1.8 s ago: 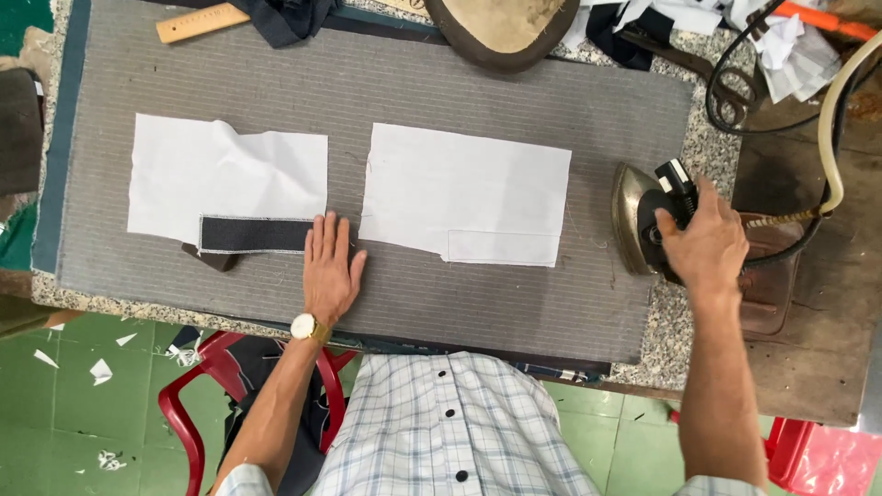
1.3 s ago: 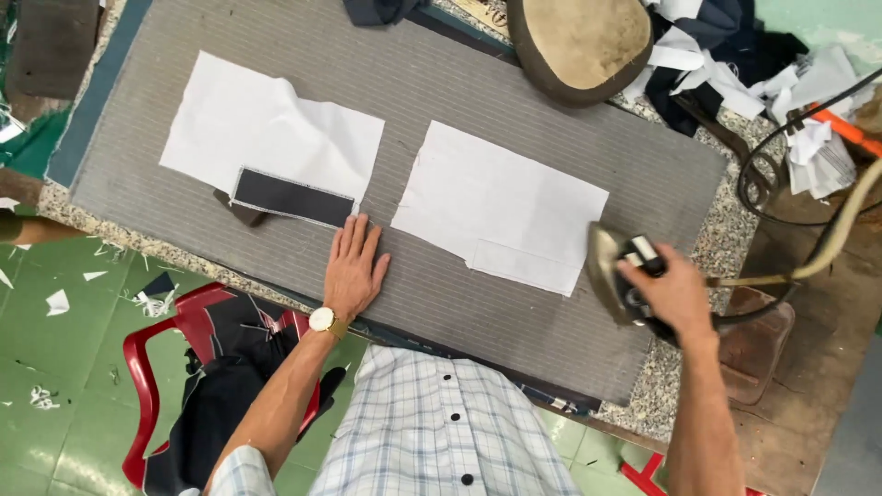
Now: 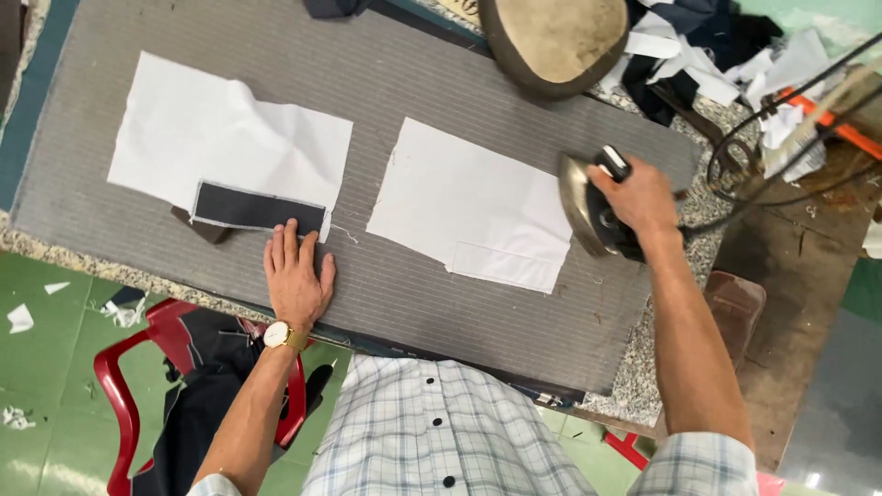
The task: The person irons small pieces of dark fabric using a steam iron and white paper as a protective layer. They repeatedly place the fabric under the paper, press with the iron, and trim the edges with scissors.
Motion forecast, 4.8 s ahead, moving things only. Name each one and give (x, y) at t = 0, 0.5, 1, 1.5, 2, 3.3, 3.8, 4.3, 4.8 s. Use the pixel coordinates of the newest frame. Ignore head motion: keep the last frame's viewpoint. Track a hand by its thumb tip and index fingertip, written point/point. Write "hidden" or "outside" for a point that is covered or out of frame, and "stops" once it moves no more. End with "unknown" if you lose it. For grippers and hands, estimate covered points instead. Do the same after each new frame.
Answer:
steam iron: (601, 207) (607, 280) (449, 237) (439, 238) (481, 256) (587, 288) (490, 267) (590, 233) (537, 265)
left hand: (331, 254)/(315, 234) (329, 257)/(313, 236) (330, 255)/(315, 235) (530, 351)/(532, 313) (595, 328)/(566, 272) (391, 292)/(385, 271) stops
right hand: (590, 167)/(615, 177) (597, 271)/(614, 264) (389, 246)/(404, 230) (372, 248)/(399, 239) (427, 271)/(445, 260) (548, 282)/(565, 288) (436, 267)/(454, 257) (578, 203)/(601, 213) (497, 286)/(514, 271)

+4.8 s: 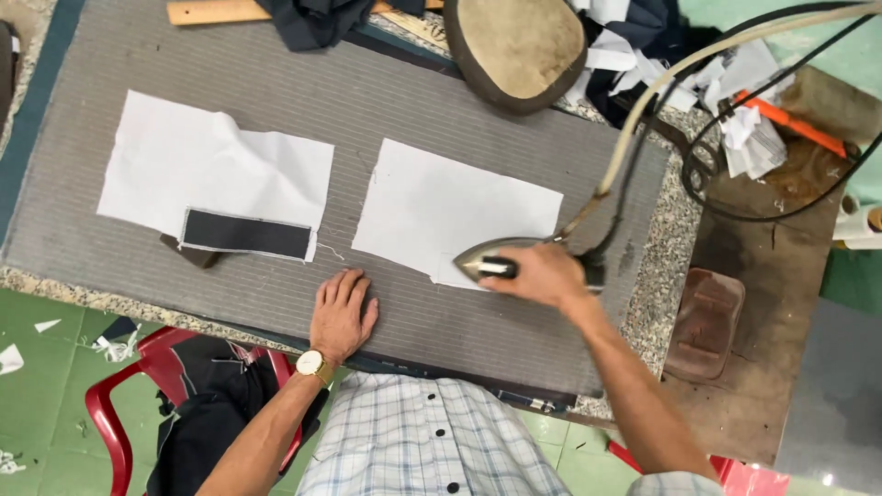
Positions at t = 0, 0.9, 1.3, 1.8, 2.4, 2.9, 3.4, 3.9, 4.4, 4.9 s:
steam iron: (517, 266) (517, 195) (598, 249) (516, 276) (470, 256) (553, 272) (627, 341) (727, 329) (718, 329) (739, 335)
white fabric piece with dark strip: (218, 176) (218, 176) (218, 176) (218, 176) (218, 176) (218, 176) (218, 176) (218, 176) (221, 179) (334, 203)
left hand: (376, 300)/(369, 280) (376, 300)/(368, 281) (375, 298)/(367, 279) (374, 299)/(367, 281) (364, 298)/(363, 293) (361, 298)/(362, 292) (362, 295)/(361, 291) (356, 283)/(348, 278) (308, 253)/(299, 254) (440, 241)/(437, 244)
right hand: (480, 288)/(496, 273) (484, 172)/(508, 184) (583, 226)/(603, 234) (475, 298)/(500, 293) (420, 248)/(443, 249) (540, 245)/(561, 257) (625, 308)/(639, 327) (761, 289)/(753, 335) (769, 303)/(771, 337) (638, 318)/(634, 309)

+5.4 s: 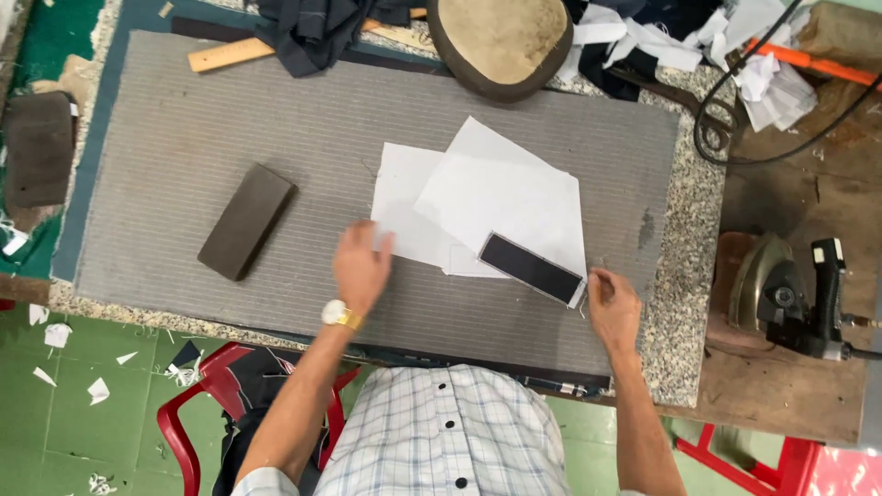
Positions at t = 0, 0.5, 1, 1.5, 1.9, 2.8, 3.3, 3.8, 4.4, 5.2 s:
plain white fabric piece: (408, 207) (408, 207) (408, 207) (408, 207) (408, 207) (435, 179) (491, 224) (543, 221) (465, 269) (264, 412)
white fabric piece with dark strip: (507, 209) (513, 207) (510, 191) (472, 215) (485, 168) (499, 217) (539, 235) (547, 225) (482, 306) (254, 418)
left hand: (391, 235)/(375, 226) (450, 203)/(432, 200) (422, 171)/(415, 170) (395, 208)/(392, 207) (383, 176)/(382, 167) (442, 232)/(434, 223) (465, 240)/(436, 228) (546, 250)/(527, 232) (467, 309)/(457, 300) (269, 433)/(250, 446)
right hand: (593, 276)/(595, 272) (584, 272)/(598, 276) (604, 217)/(613, 220) (545, 237)/(541, 228) (584, 201)/(586, 179) (547, 266)/(556, 249) (549, 271)/(555, 250) (561, 266)/(557, 252) (489, 304)/(492, 276) (274, 369)/(261, 353)

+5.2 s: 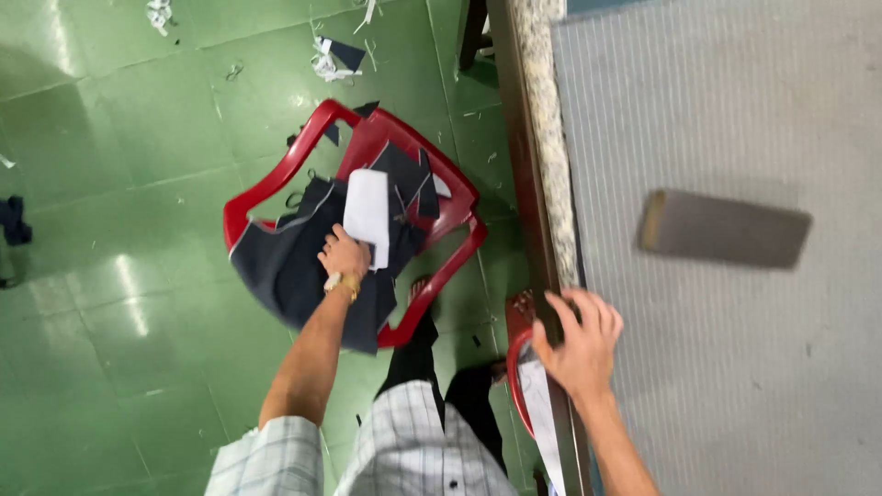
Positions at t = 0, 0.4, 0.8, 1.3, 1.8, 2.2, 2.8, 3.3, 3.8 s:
plain white fabric piece: (367, 214) (367, 191) stops
small dark triangular fabric piece: hidden (424, 188) (418, 196) (541, 237) (764, 471) outside outside outside hidden
left hand: (360, 243)/(337, 227) (442, 228)/(435, 210) (430, 221)/(418, 220) (541, 253)/(532, 248) (727, 486)/(723, 487) outside (706, 474)/(700, 460) (717, 449)/(727, 433) (763, 351)/(782, 340)
right hand: (535, 321)/(545, 298) (537, 323)/(547, 310) (542, 314)/(547, 299) (541, 338)/(540, 311) outside outside outside outside outside

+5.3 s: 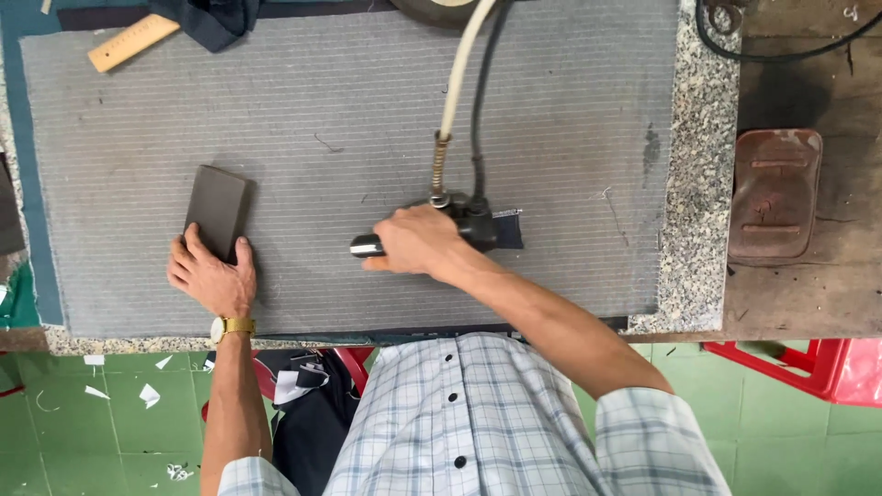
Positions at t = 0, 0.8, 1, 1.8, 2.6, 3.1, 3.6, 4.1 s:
steam iron: (430, 231) (508, 224) (512, 225) (435, 234) (520, 227) (433, 233) (467, 236) (517, 227)
right hand: (365, 271)/(391, 260) (457, 246)/(473, 235) (459, 250)/(487, 240) (367, 265)/(395, 249) (465, 257)/(482, 229) (361, 276)/(405, 252) (402, 260)/(431, 256) (464, 257)/(495, 243)

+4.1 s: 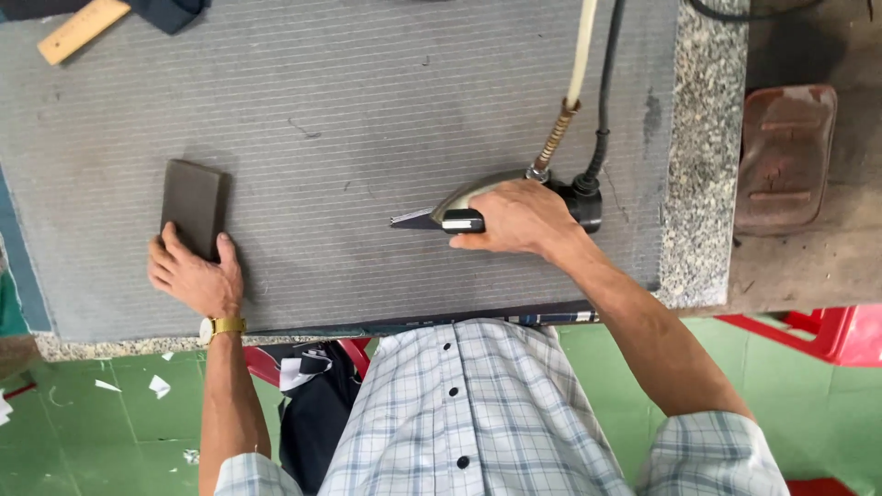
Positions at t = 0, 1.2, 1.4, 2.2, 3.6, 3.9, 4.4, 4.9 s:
steam iron: (510, 209) (482, 216) (514, 215) (441, 225) (583, 222) (620, 215) (624, 217) (685, 243)
dark rectangular pressing block: (193, 208) (193, 208) (193, 208) (192, 211) (464, 225) (476, 216) stops
left hand: (221, 231)/(169, 225) (227, 242)/(168, 227) (228, 241)/(170, 226) (218, 235)/(168, 228) (443, 257)/(439, 197) (454, 249)/(453, 189) stops
right hand: (454, 245)/(487, 228) (417, 232)/(449, 230) (451, 229)/(480, 225) (369, 256)/(390, 242) (540, 208)/(569, 214) (583, 189)/(612, 204) (587, 195)/(616, 202) (645, 228)/(670, 228)

